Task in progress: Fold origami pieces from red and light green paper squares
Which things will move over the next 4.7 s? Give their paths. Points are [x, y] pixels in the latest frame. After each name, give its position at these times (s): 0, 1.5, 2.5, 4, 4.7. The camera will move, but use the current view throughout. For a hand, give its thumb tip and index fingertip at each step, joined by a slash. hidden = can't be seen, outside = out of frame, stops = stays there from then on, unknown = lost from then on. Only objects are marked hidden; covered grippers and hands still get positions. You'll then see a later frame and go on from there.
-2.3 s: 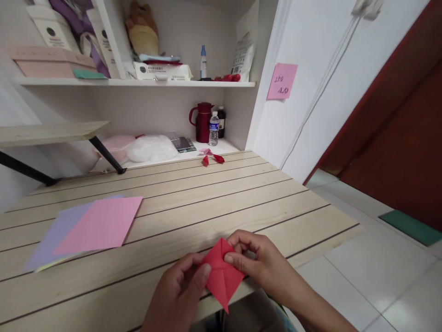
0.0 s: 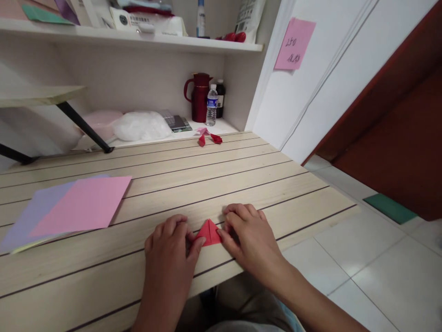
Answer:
folded red origami paper: [209, 234] [212, 232] [205, 241] [216, 278] [209, 252]
left hand: [195, 237]/[191, 242] [208, 277]/[209, 240] [199, 277]/[208, 252] [199, 282]/[190, 227] [190, 259]/[188, 257]
right hand: [221, 229]/[228, 234] [231, 260]/[217, 233] [210, 249]/[204, 232] [213, 269]/[196, 232] [212, 268]/[208, 216]

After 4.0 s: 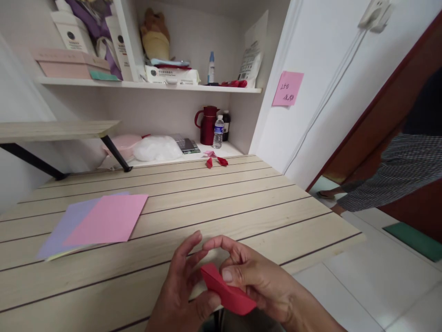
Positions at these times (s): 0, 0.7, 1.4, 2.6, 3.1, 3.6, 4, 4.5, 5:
folded red origami paper: [227, 291] [220, 267] [213, 270] [218, 274] [216, 268] [214, 265] [219, 266] stops
left hand: [212, 293]/[202, 244] [204, 272]/[201, 272] [213, 274]/[201, 261] [209, 255]/[223, 268] [208, 251]/[226, 258] [212, 252]/[226, 265] [213, 249]/[230, 258] [214, 249]/[229, 252] [215, 250]/[226, 252]
right hand: [224, 281]/[208, 249] [223, 281]/[219, 234] [224, 269]/[226, 271] [223, 286]/[212, 247] [222, 279]/[213, 252] [222, 262]/[213, 252] [227, 280]/[218, 252] [226, 280]/[217, 250] [224, 279]/[215, 249]

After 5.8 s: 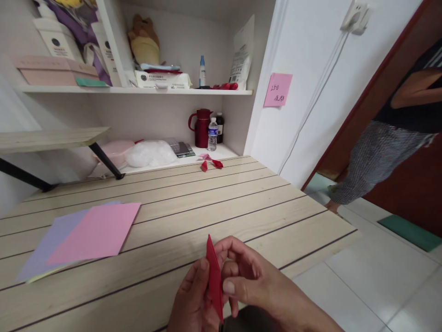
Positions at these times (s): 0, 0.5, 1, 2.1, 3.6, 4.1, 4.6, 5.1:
folded red origami paper: [215, 278] [216, 277] [217, 278] [219, 275] [221, 277] [217, 268] [217, 265] [227, 270]
left hand: [207, 256]/[222, 255] [213, 260]/[218, 259] [212, 259]/[218, 260] [216, 260]/[218, 258] [218, 264]/[216, 262] [218, 264]/[209, 262] unknown
right hand: [223, 292]/[215, 262] [222, 293]/[215, 262] [226, 299]/[215, 262] [230, 300]/[218, 259] [229, 290]/[218, 261] [228, 279]/[214, 264] [234, 283]/[222, 259] [232, 268]/[225, 268]

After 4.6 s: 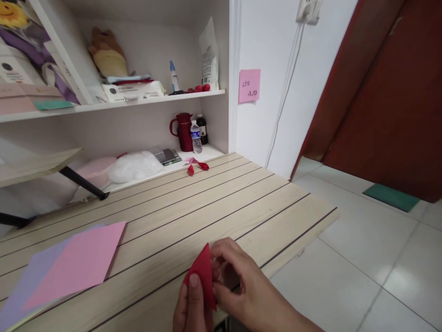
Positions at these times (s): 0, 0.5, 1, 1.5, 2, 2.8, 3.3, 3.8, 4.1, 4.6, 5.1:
folded red origami paper: [202, 274] [214, 277] [214, 267] [205, 275] [216, 286] [221, 282] [223, 283] [228, 285] [228, 286] [230, 287] [226, 288]
right hand: [222, 289]/[206, 268] [218, 274]/[210, 276] [218, 264]/[218, 269] [210, 273]/[210, 282] [224, 286]/[206, 270] [226, 279]/[208, 268] [237, 286]/[214, 265] [235, 281]/[226, 280] [239, 287]/[226, 280] [250, 297]/[230, 284] [253, 299]/[231, 288]

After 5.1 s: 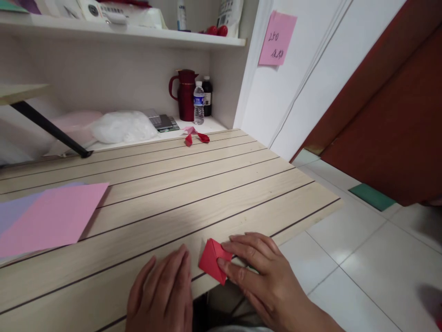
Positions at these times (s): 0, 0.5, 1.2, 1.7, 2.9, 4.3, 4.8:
left hand: [182, 282]/[193, 255] [201, 284]/[215, 258] [210, 287]/[214, 262] [206, 289]/[216, 265] [210, 289]/[214, 269] [202, 272]/[206, 265] [197, 270]/[196, 250]
right hand: [240, 274]/[219, 262] [239, 276]/[221, 263] [224, 316]/[214, 248] [215, 289]/[197, 244] [224, 275]/[216, 267] [221, 280]/[218, 265] [221, 270]/[218, 260]

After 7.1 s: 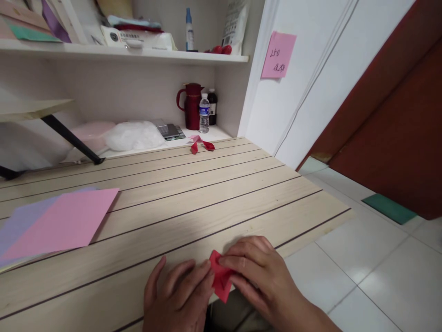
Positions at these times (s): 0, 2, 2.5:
left hand: [199, 289]/[217, 274] [210, 268]/[202, 278] [205, 266]/[202, 272]
right hand: [231, 275]/[220, 265] [226, 256]/[235, 265] [232, 265]/[217, 260]

